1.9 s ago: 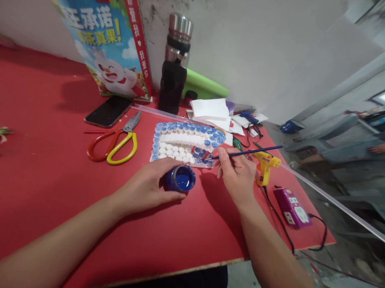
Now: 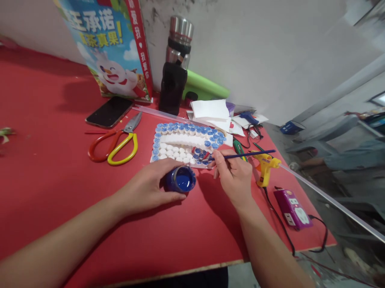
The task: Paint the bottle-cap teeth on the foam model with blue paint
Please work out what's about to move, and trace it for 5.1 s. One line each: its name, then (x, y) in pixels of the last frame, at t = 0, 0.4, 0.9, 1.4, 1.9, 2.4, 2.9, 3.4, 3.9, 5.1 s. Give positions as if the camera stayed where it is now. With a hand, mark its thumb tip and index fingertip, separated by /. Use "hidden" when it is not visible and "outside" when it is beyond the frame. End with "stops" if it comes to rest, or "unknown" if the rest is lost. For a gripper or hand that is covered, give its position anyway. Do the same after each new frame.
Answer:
thin blue paintbrush: (241, 155) (244, 156) (249, 157) (231, 157) (225, 159) (228, 159) (260, 156) (260, 151) (244, 161) (237, 162)
left hand: (186, 196)/(188, 171) (186, 195)/(189, 170) (185, 195)/(188, 171) (185, 197)/(190, 171) (185, 196)/(189, 172) (185, 197)/(188, 172) (185, 197)/(189, 173) (188, 202)/(190, 176) stops
right hand: (216, 154)/(213, 160) (216, 154)/(213, 160) (222, 153)/(217, 160) (211, 156)/(210, 170) (202, 159)/(202, 175) (205, 158)/(205, 173) (243, 148)/(235, 158) (219, 150)/(218, 155) (215, 156)/(211, 162) (210, 158)/(207, 164)

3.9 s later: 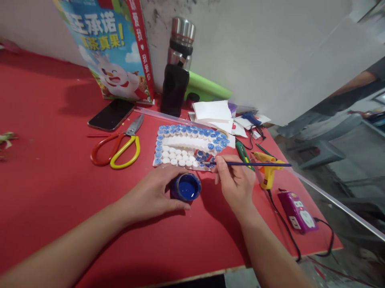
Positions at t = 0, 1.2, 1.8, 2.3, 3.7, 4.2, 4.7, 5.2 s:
thin blue paintbrush: (248, 164) (242, 165) (241, 166) (243, 167) (248, 163) (241, 161) (245, 161) (246, 160)

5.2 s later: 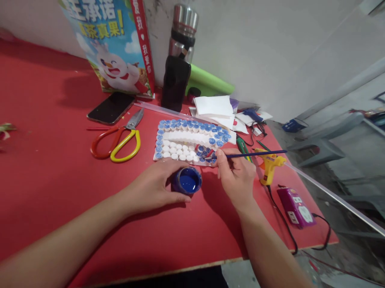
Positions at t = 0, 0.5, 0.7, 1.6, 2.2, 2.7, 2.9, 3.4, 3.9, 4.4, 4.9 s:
thin blue paintbrush: (248, 154) (252, 155) (258, 152) (250, 153) (250, 152) (251, 153) (250, 154) (252, 153) stops

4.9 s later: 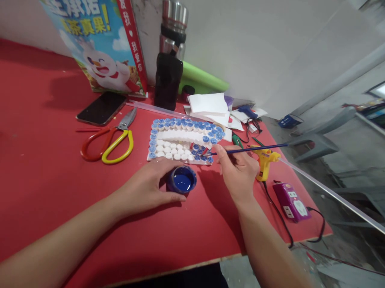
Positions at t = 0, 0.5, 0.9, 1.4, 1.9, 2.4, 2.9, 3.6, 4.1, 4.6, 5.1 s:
left hand: (187, 197)/(188, 170) (187, 197)/(188, 170) (187, 198)/(188, 170) (187, 197)/(188, 170) (187, 197)/(188, 169) (186, 197)/(188, 169) (185, 197)/(184, 165) (176, 180)/(171, 157) (153, 142)/(149, 142) (158, 147)/(153, 145) (170, 167)/(166, 161)
right hand: (218, 146)/(216, 154) (215, 149)/(215, 161) (216, 147)/(217, 157) (213, 149)/(214, 161) (214, 148)/(215, 163) (213, 148)/(214, 162) (221, 147)/(220, 159) (245, 132)/(237, 149) (239, 141)/(237, 157) (243, 135)/(236, 151) (242, 137)/(238, 148)

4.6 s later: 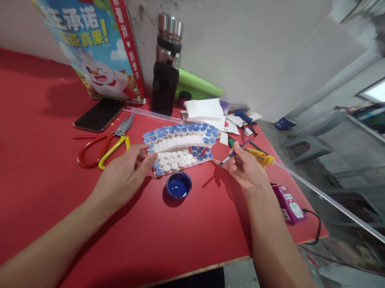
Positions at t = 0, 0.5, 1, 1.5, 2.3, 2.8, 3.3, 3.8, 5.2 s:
small jar of blue paint: (179, 186) (179, 186) (179, 186) (179, 186) (179, 186) (179, 186) (179, 186) (178, 186) (164, 157)
thin blue paintbrush: (235, 153) (246, 150) (242, 154) (238, 154) (237, 156) (235, 156) (244, 156) (252, 152) (277, 137)
left hand: (155, 153)/(150, 151) (167, 173)/(162, 166) (181, 203)/(174, 169) (182, 203)/(175, 170) (182, 204)/(176, 167) (184, 213)/(178, 170) (186, 208)/(175, 175) (186, 201)/(176, 176) (177, 176)/(164, 147)
right hand: (237, 140)/(231, 155) (236, 142)/(233, 152) (217, 151)/(217, 154) (212, 153)/(210, 157) (211, 155)/(208, 158) (210, 154)/(208, 158) (217, 153)/(214, 156) (236, 146)/(231, 152) (291, 125)/(267, 135)

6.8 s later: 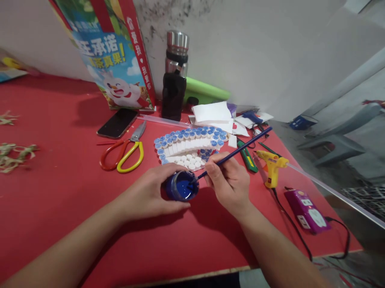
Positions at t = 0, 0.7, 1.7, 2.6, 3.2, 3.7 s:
small jar of blue paint: (182, 186) (181, 186) (185, 191) (188, 201) stops
thin blue paintbrush: (233, 154) (241, 153) (276, 135) (244, 152) (242, 151) (240, 151)
left hand: (188, 204)/(191, 178) (191, 204)/(190, 175) (189, 210)/(193, 186) (194, 226)/(201, 195) stops
right hand: (205, 165)/(207, 172) (210, 162)/(212, 169) (256, 133)/(244, 144) (218, 154)/(218, 159) stops

